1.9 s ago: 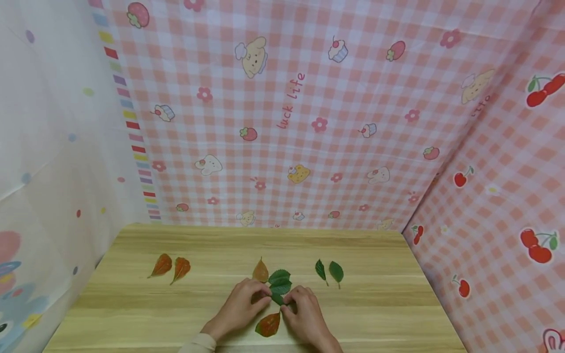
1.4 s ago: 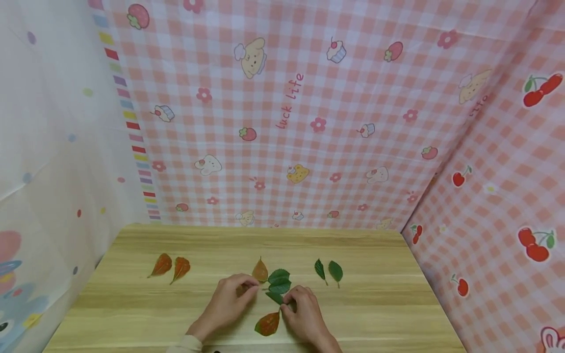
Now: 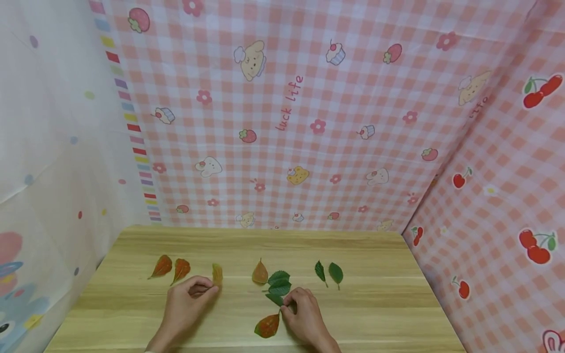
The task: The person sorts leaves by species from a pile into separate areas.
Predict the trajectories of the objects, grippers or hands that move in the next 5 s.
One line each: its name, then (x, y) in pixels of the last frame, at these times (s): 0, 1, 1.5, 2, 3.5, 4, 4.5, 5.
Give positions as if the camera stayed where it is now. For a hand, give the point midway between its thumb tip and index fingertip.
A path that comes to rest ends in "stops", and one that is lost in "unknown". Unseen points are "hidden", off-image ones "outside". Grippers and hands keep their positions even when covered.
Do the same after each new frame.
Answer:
small orange leaf: (217, 274) (206, 273) (202, 271) stops
narrow dark green leaf: (275, 298) (275, 299) (275, 298) (279, 293) (325, 284) (348, 271) (353, 271) (352, 271)
left hand: (219, 283) (204, 276) (199, 277) stops
right hand: (280, 301) (280, 302) (280, 302) (284, 297) (328, 280) (347, 274) (353, 275) (354, 274)

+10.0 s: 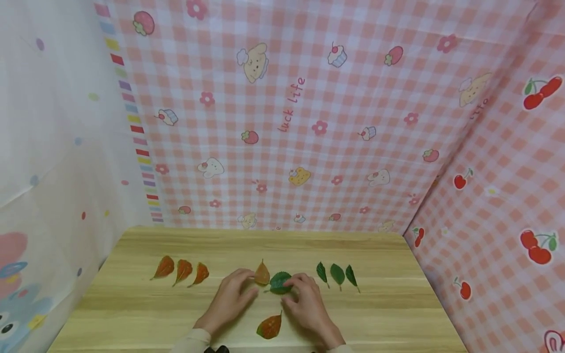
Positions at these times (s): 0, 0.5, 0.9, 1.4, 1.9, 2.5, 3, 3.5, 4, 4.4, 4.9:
orange leaf with tan underside: (262, 275) (263, 274) (262, 274) (259, 274) (252, 270) (238, 280) (227, 279) (226, 281) (219, 280) stops
left hand: (259, 278) (263, 279) (260, 278) (257, 277) (249, 273) (237, 272) (230, 275) (228, 274) (223, 277) (217, 274) (219, 279)

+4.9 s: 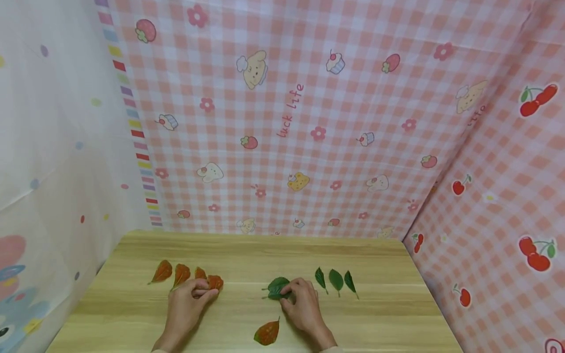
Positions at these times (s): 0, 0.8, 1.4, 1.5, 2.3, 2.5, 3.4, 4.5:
broad green leaf: (278, 290) (278, 290) (278, 290) (278, 290) (278, 290) (279, 290) (292, 289) (307, 279)
right hand: (279, 293) (278, 293) (278, 293) (279, 293) (279, 293) (279, 292) (283, 285) (307, 273)

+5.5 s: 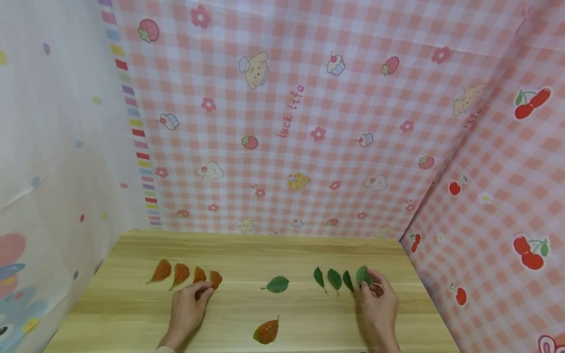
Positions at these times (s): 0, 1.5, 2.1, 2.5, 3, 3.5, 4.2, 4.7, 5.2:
left hand: (216, 283) (216, 282) (216, 282) (216, 282) (216, 281) (216, 282) (213, 287) (238, 302) (261, 319)
right hand: (360, 272) (362, 280) (362, 280) (362, 280) (362, 279) (364, 279) (367, 278) (343, 271) (302, 275)

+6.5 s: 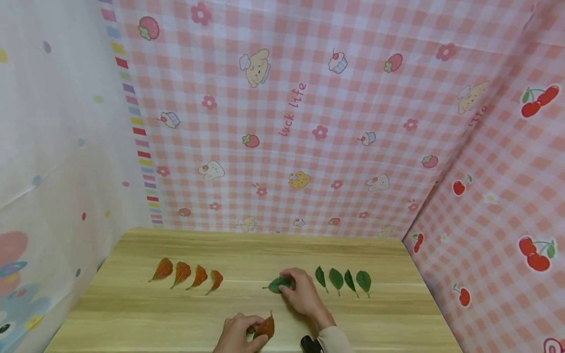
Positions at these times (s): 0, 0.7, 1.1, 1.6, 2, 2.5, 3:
large orange-red leaf: (266, 329) (264, 324) (252, 310) (240, 297) (231, 295) (230, 292) (234, 290)
left hand: (268, 324) (266, 322) (255, 309) (242, 297) (235, 288) (232, 283) (234, 278)

